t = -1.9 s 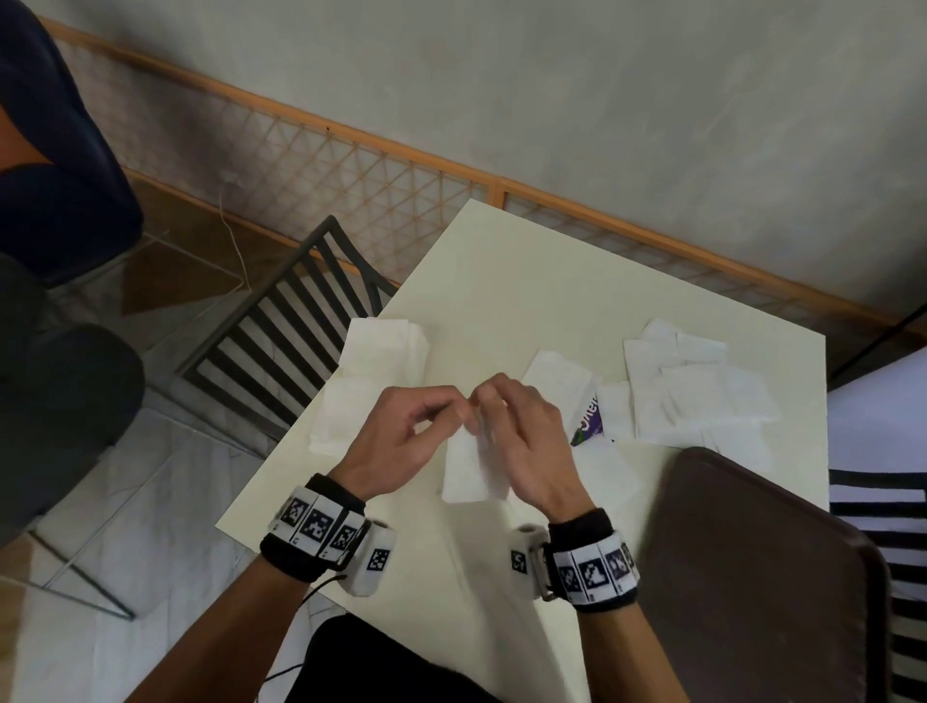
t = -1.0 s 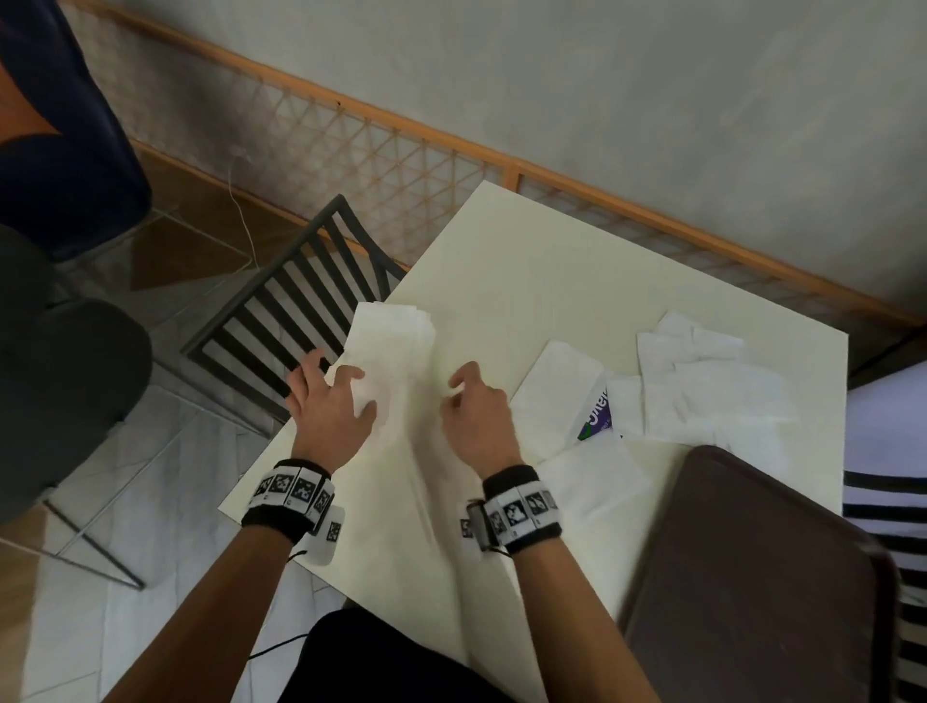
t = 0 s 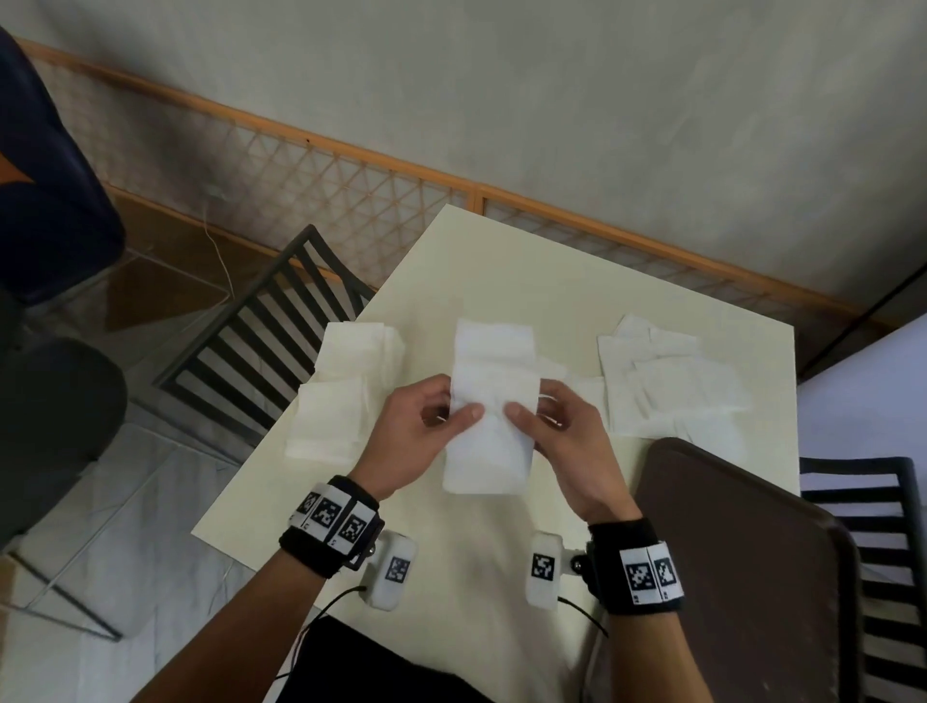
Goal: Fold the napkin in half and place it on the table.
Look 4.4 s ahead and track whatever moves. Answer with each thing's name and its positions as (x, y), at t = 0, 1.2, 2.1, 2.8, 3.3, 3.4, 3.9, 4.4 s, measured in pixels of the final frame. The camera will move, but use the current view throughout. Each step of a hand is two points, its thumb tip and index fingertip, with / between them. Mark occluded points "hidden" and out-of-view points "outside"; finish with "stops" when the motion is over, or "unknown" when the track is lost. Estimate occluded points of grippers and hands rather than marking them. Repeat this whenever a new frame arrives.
white paper napkin: (491, 407) (443, 460) (331, 416) stops
white paper napkin: (588, 393) (588, 393) (588, 393) (563, 394) (529, 432) (519, 440) (529, 408) (511, 393)
left hand: (476, 408)/(470, 404) (446, 402)/(452, 425) (350, 428)/(330, 396) (511, 444)/(513, 431) (503, 390)/(476, 423) (487, 394)/(463, 429) (498, 396)/(493, 375) (500, 379)/(500, 369)
right hand: (514, 408)/(519, 388) (466, 377)/(481, 414) (465, 400)/(463, 391) (603, 399)/(619, 411) (597, 382)/(596, 411) (584, 389)/(583, 416) (559, 382)/(567, 407) (537, 386)/(533, 393)

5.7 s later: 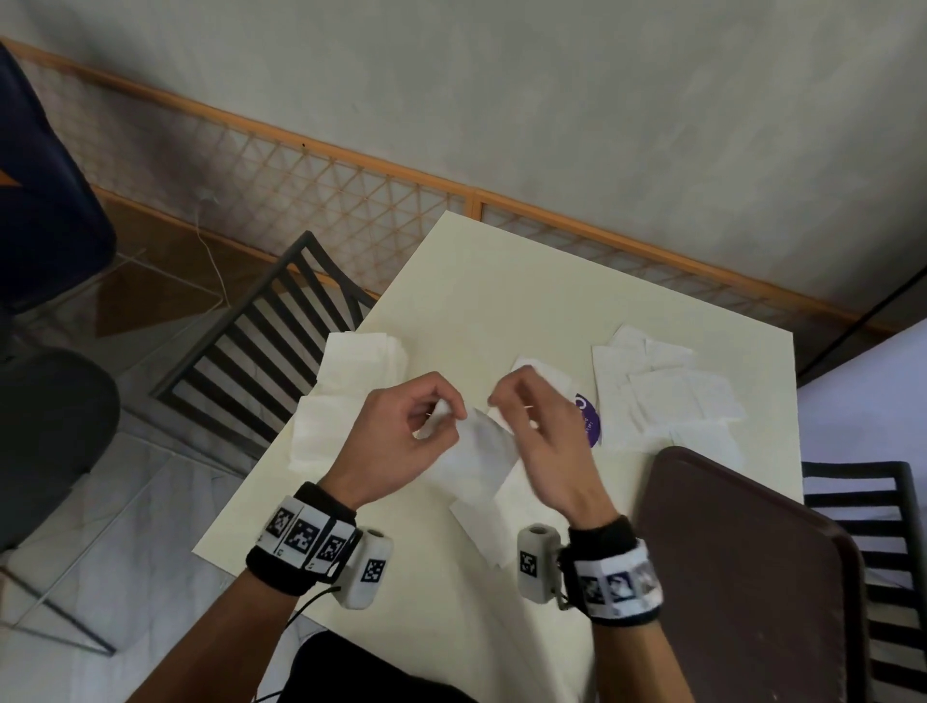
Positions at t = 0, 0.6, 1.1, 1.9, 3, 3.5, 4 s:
white paper napkin: (472, 454) (341, 409) (345, 442) stops
white paper napkin: (495, 519) (495, 519) (495, 519) (524, 485) (514, 404) (515, 451) (467, 480)
left hand: (448, 421)/(457, 416) (350, 408)/(337, 394) (380, 444)/(372, 415) (478, 484)/(468, 483) (493, 404)/(489, 398) (460, 404)/(481, 403) (461, 412)/(467, 425)
right hand: (506, 394)/(500, 412) (379, 403)/(393, 399) (432, 426)/(431, 416) (566, 482)/(580, 476) (518, 412)/(512, 395) (533, 422)/(526, 421) (476, 399)/(488, 429)

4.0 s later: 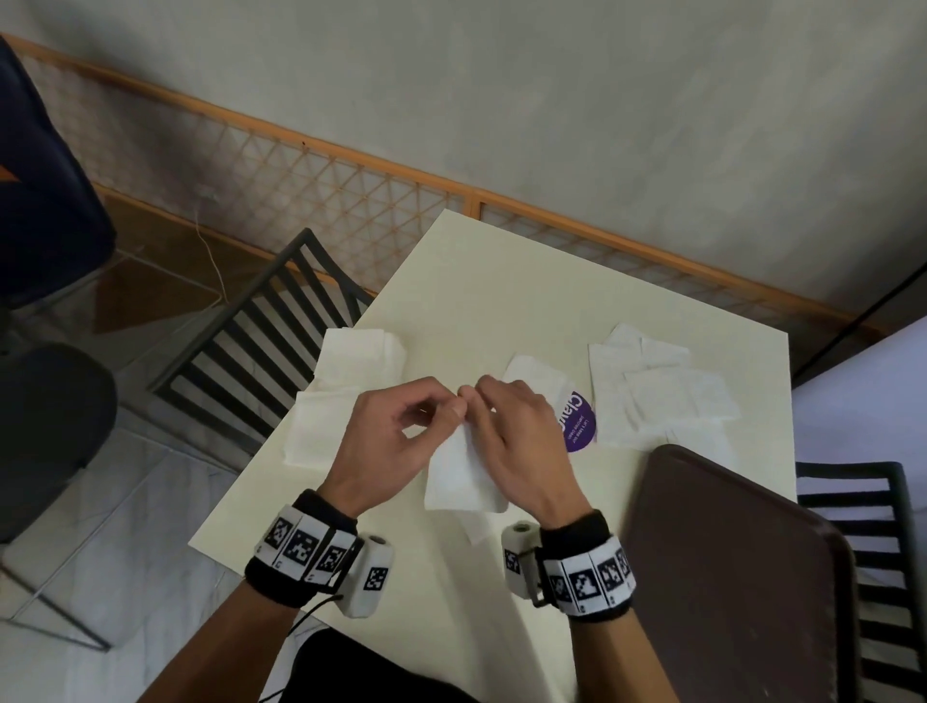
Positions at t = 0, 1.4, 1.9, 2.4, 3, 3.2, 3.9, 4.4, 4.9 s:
white paper napkin: (461, 471) (318, 426) (318, 426) (318, 426) (318, 426) (318, 426) hidden hidden hidden
white paper napkin: (481, 525) (512, 481) (480, 466) (469, 471) (437, 435) (398, 449) (346, 419) (324, 428) (324, 428)
white paper napkin: hidden hidden hidden hidden (606, 388) (606, 388) (606, 388) (606, 388) (624, 372)
left hand: (456, 405)/(462, 418) (473, 485)/(460, 467) (466, 459)/(462, 434) (470, 453)/(451, 466) (433, 415)/(412, 395) (397, 400)/(394, 399) (342, 429)/(339, 410) (401, 436)/(398, 409) (508, 434)/(511, 439)
right hand: (471, 393)/(483, 422) (564, 469)/(575, 470) (522, 459)/(525, 455) (477, 458)/(490, 462) (465, 388)/(471, 426) (416, 389)/(431, 419) (357, 400)/(366, 404) (602, 423)/(628, 417) (623, 396)/(620, 416)

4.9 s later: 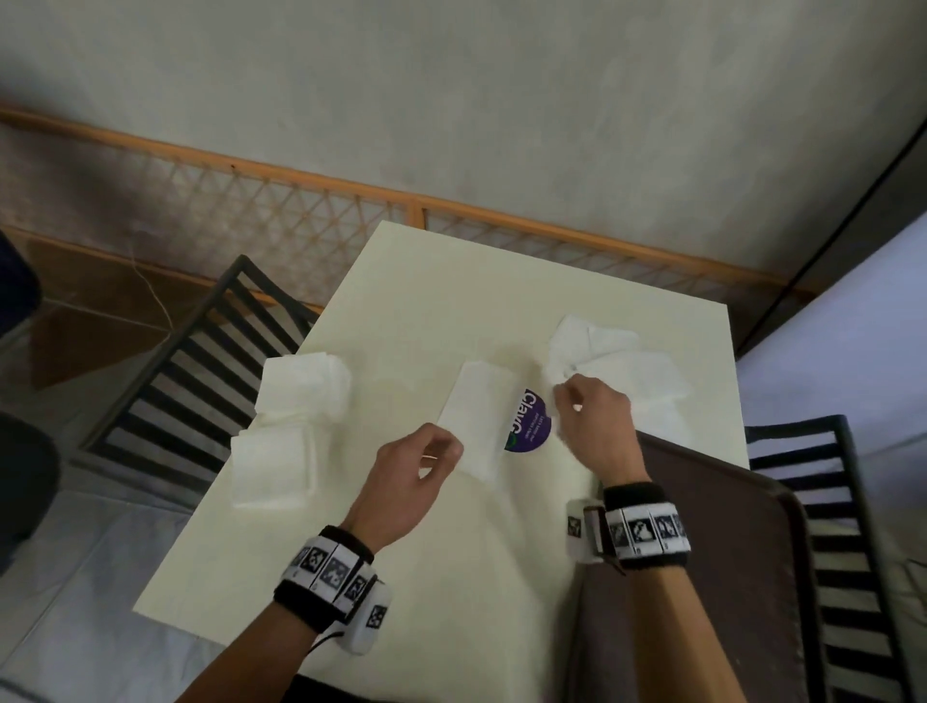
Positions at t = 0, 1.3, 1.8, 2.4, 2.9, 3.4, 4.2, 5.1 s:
white paper napkin: (562, 368) (419, 469) (433, 450) (427, 448) (429, 461) (405, 482) (274, 464) (245, 472)
white paper napkin: hidden hidden (351, 522) (351, 522) (351, 522) (351, 522) (351, 522) (392, 445)
left hand: (452, 447)/(456, 451) (401, 432)/(402, 418) (417, 432)/(408, 433) (411, 419)/(407, 414) (386, 420)/(399, 427) (395, 439)/(387, 446) (261, 456)/(242, 444) (414, 436)/(395, 449)
right hand: (566, 391)/(567, 411) (466, 443)/(471, 462) (453, 447)/(482, 416) (460, 426)/(460, 403) (473, 445)/(455, 441) (475, 443)/(448, 431) (410, 424)/(432, 417) (414, 429)/(437, 416)

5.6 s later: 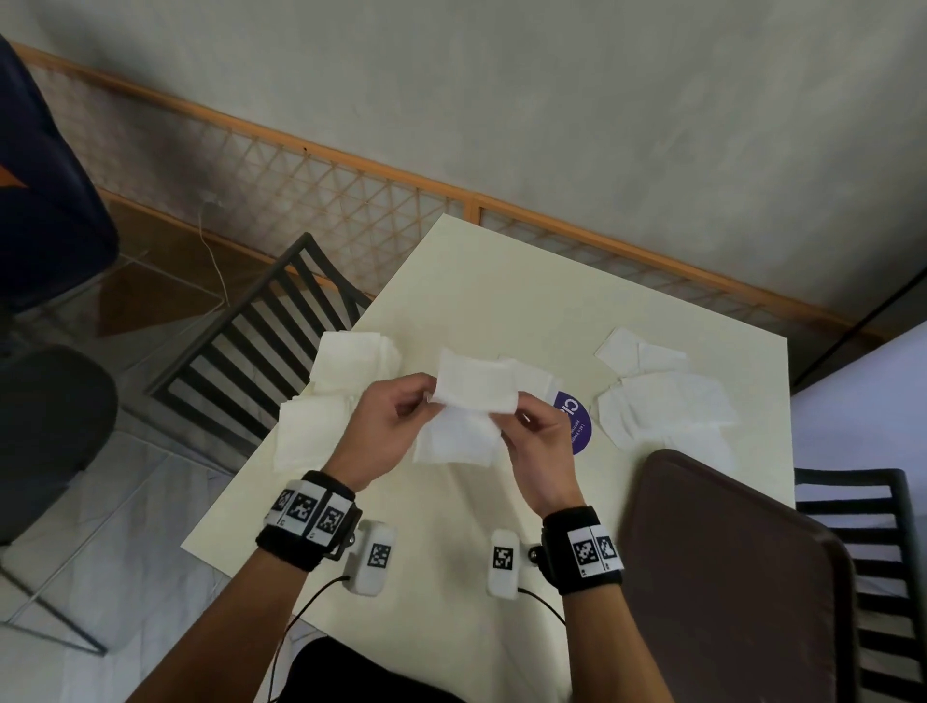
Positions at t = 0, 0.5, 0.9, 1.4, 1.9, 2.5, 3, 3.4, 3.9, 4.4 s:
white paper napkin: (468, 407) (463, 438) (456, 437) (423, 428) (346, 416) (329, 433) stops
bunch of loose white napkins: (668, 407) (668, 407) (668, 407) (668, 407) (668, 407) (668, 407) (695, 401) (670, 386) (589, 504) (600, 565)
left hand: (437, 402)/(448, 399) (418, 392)/(440, 405) (407, 395)/(425, 409) (413, 394)/(415, 381) (316, 384)/(318, 391) (323, 416)/(301, 395) (506, 438)/(513, 436) (532, 434)/(537, 437) (547, 480)/(533, 462) (567, 469)/(561, 465)
right hand: (491, 412)/(487, 410) (505, 416)/(496, 417) (501, 414)/(486, 410) (462, 392)/(447, 392) (376, 365)/(389, 391) (392, 389)/(400, 385) (618, 427)/(646, 413) (660, 419)/(655, 418) (545, 535)/(537, 532) (597, 488)/(590, 527)

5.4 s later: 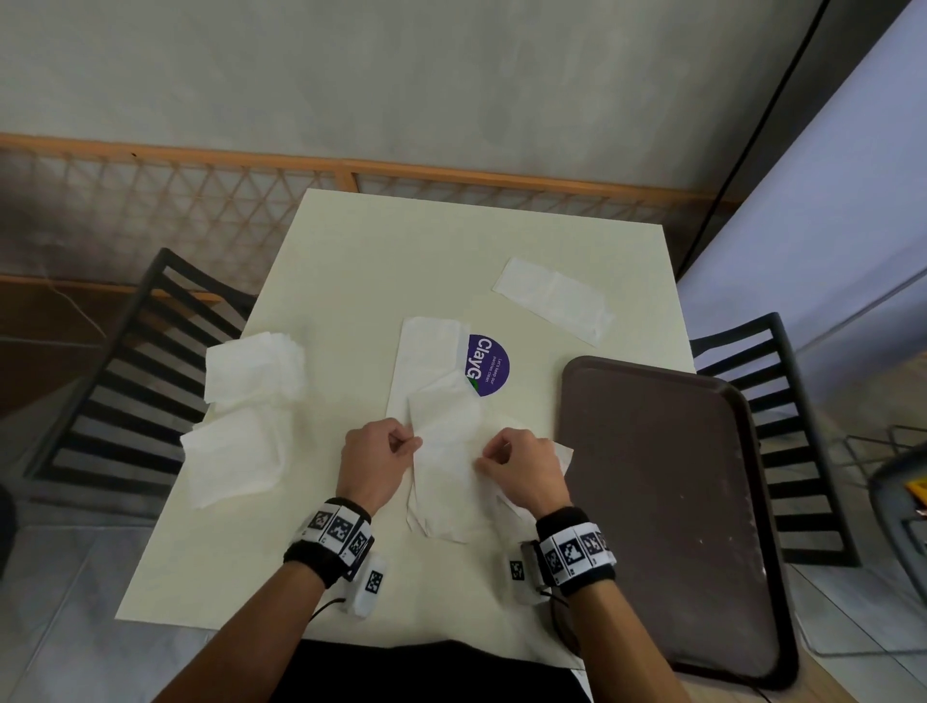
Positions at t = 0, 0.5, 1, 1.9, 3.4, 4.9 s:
white paper napkin: (448, 449) (434, 415) (453, 398) (385, 438) (220, 461) (220, 461)
white paper napkin: hidden (439, 497) (439, 497) (439, 497) (443, 451) (412, 412)
left hand: (417, 442)/(412, 450) (419, 395)/(403, 402) (411, 375)/(419, 367) (364, 381)/(383, 401) (437, 436)/(424, 404) (372, 375)/(393, 392)
right hand: (481, 462)/(488, 462) (457, 396)/(452, 418) (473, 380)/(464, 367) (384, 360)/(398, 392) (460, 427)/(472, 416) (484, 346)/(457, 366)

